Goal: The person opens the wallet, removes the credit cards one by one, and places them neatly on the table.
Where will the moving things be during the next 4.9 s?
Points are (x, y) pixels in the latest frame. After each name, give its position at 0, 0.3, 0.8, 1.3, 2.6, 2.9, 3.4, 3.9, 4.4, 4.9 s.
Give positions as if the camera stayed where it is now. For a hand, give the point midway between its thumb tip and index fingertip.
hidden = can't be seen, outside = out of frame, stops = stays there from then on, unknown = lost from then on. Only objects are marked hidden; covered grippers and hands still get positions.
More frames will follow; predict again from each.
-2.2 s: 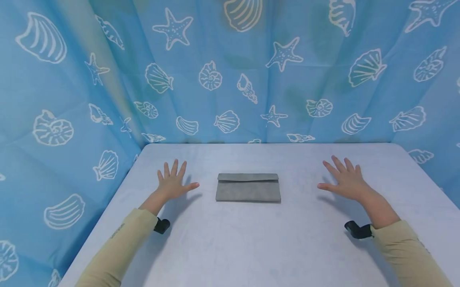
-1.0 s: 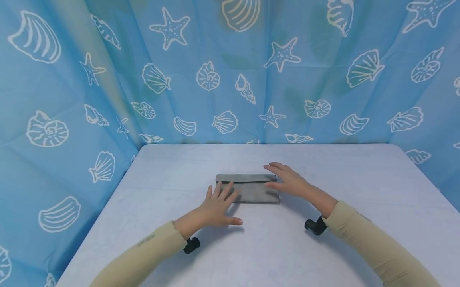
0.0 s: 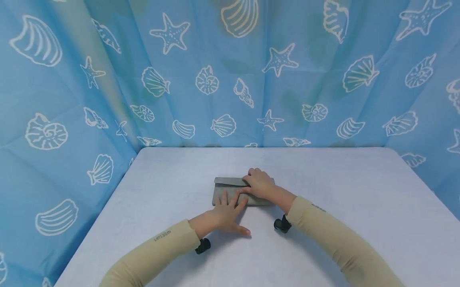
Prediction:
right hand: (244, 183) (245, 183) (246, 181) (246, 178) (271, 169) stops

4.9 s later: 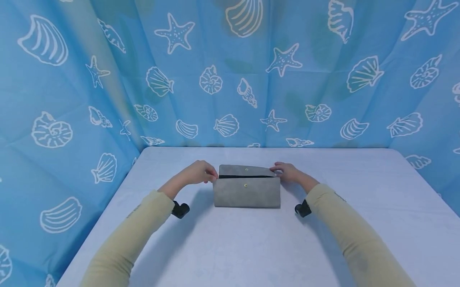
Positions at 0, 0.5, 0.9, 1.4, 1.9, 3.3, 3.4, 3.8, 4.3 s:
gray trifold wallet: (247, 189) (248, 190) (248, 192) (248, 198) (248, 200) stops
left hand: (221, 178) (218, 191) (220, 197) (222, 207) (223, 212) (223, 210) (223, 209) (223, 205) unknown

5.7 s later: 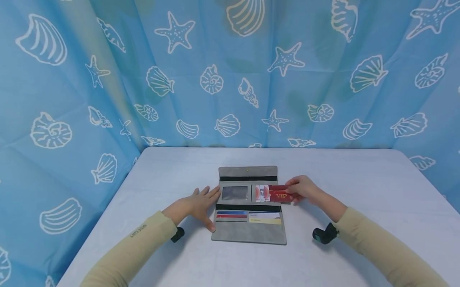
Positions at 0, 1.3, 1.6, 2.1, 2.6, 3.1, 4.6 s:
red VIP card: (282, 195) (298, 191) (300, 186) (301, 169) (301, 157) (302, 154) (294, 165)
right hand: (287, 186) (307, 184) (309, 179) (311, 162) (312, 150) (313, 146) (305, 163)

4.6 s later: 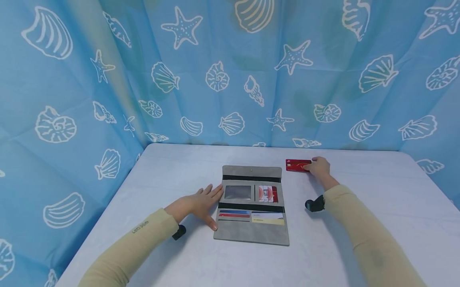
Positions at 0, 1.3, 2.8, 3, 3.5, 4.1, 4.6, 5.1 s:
right hand: (310, 163) (313, 161) (283, 184) (279, 187) stops

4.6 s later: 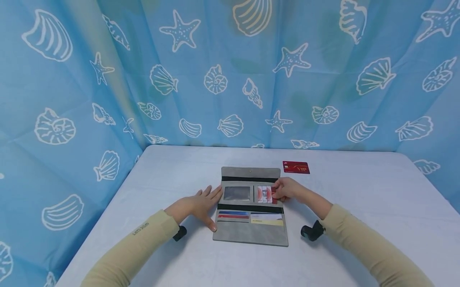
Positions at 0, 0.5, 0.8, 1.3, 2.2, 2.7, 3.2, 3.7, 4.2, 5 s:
red VIP card: (275, 195) (275, 195) (280, 196) (288, 194) (313, 181) (321, 173) (329, 166) (332, 164) (329, 168) (325, 169)
right hand: (274, 190) (276, 190) (283, 189) (297, 188) (323, 175) (331, 167) (340, 158) (343, 158) (340, 163) (335, 168)

